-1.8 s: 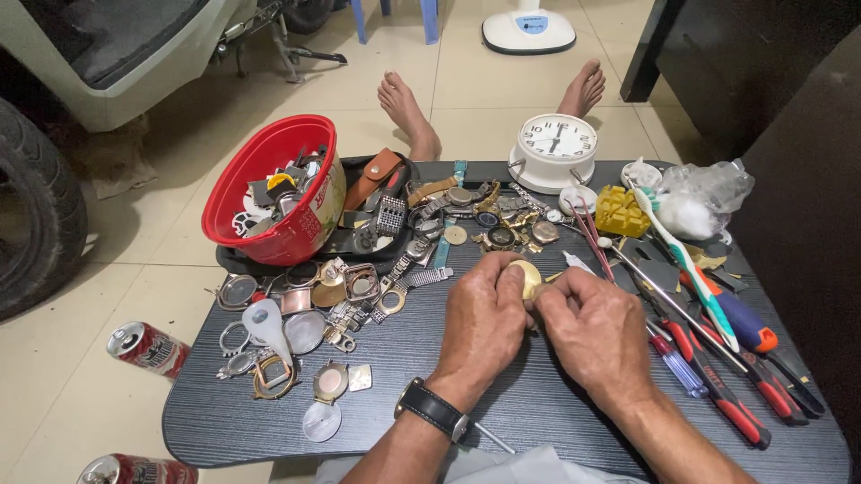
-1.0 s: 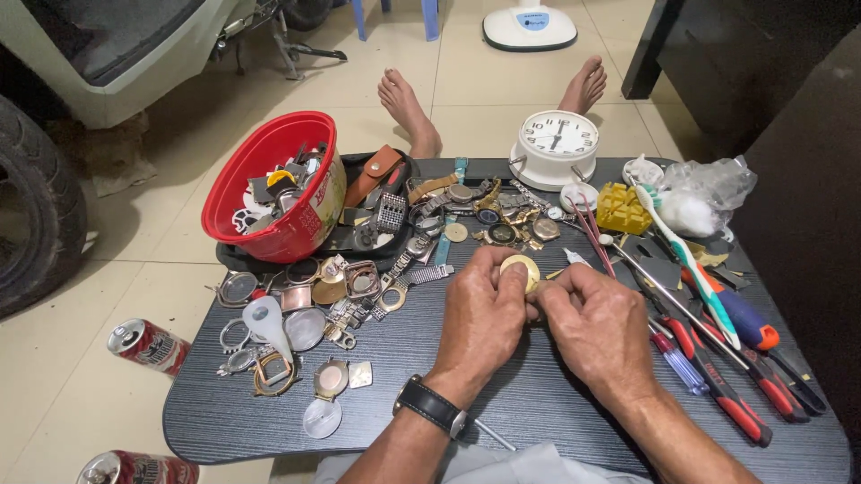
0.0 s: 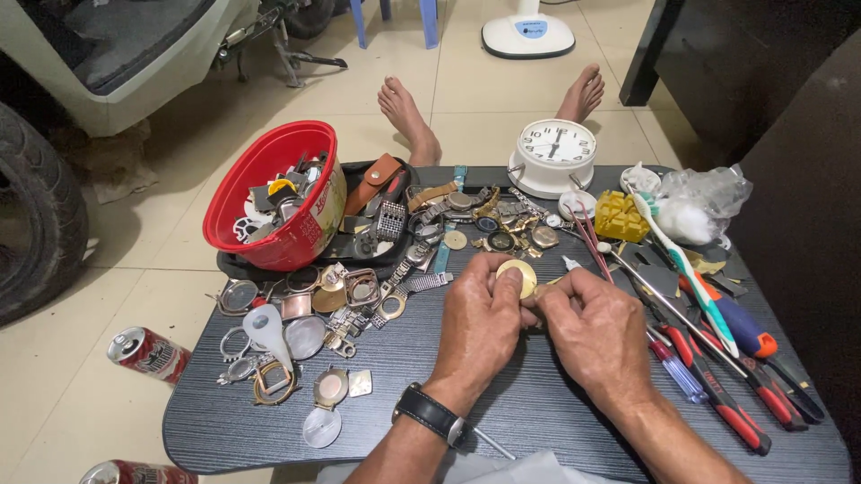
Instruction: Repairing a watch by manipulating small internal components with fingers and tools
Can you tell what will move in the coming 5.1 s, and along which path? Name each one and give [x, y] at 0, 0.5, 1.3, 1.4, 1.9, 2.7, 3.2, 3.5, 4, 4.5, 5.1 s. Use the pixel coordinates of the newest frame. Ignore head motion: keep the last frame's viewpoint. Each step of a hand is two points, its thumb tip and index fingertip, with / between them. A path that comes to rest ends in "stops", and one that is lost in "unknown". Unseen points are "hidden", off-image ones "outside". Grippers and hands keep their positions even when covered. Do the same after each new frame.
round gold watch dial: [517, 278] [515, 277] [519, 279] [519, 279] [522, 279] [536, 276] stops
left hand: [516, 276]/[519, 266] [514, 275]/[516, 264] [517, 279]/[521, 267] [518, 278]/[523, 270] [521, 279]/[524, 273] [525, 276]/[529, 278] [521, 276]/[523, 278] [521, 278]/[524, 269] [525, 280]/[527, 271] stops

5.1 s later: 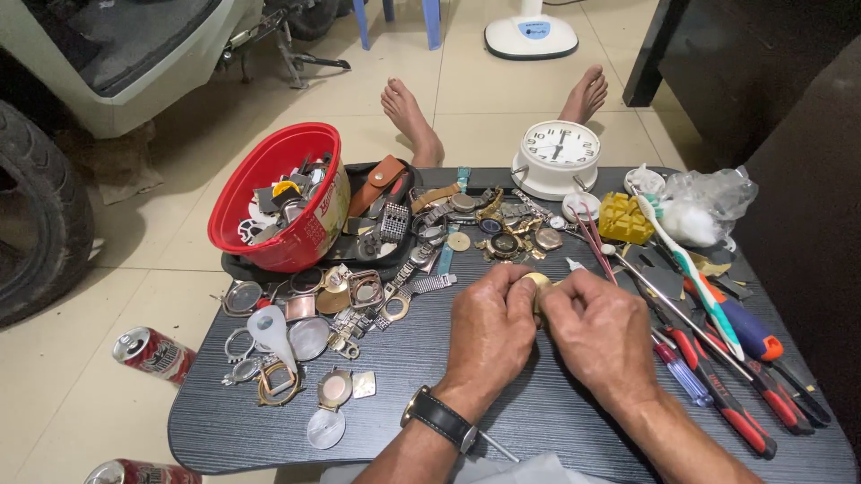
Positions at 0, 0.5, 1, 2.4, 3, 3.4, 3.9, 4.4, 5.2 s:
left hand: [526, 288]/[533, 279] [528, 290]/[535, 285] [523, 282]/[536, 275] [524, 284]/[532, 272] [526, 286]/[529, 275] [516, 280]/[521, 273] [516, 279]/[519, 271] [511, 273]/[515, 269] [521, 278]/[531, 273]

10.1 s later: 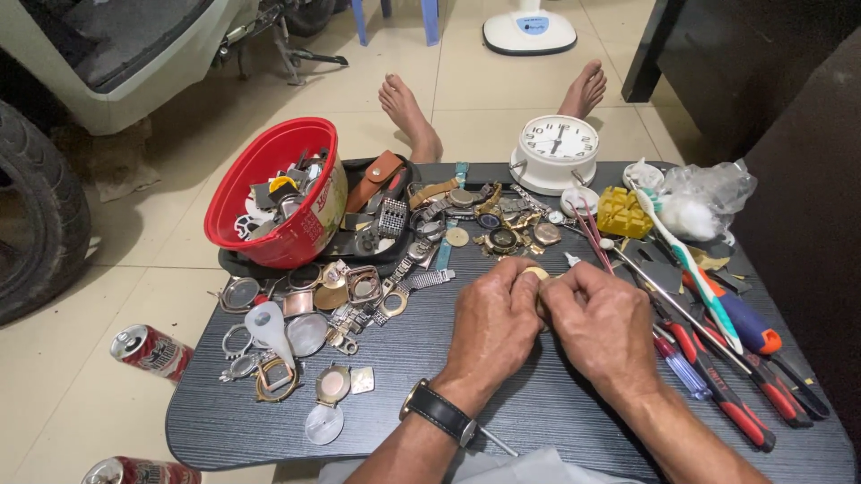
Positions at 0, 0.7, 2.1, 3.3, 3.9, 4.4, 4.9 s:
left hand: [524, 275]/[540, 273] [521, 278]/[528, 259] [524, 277]/[522, 244] [529, 278]/[541, 271] stops

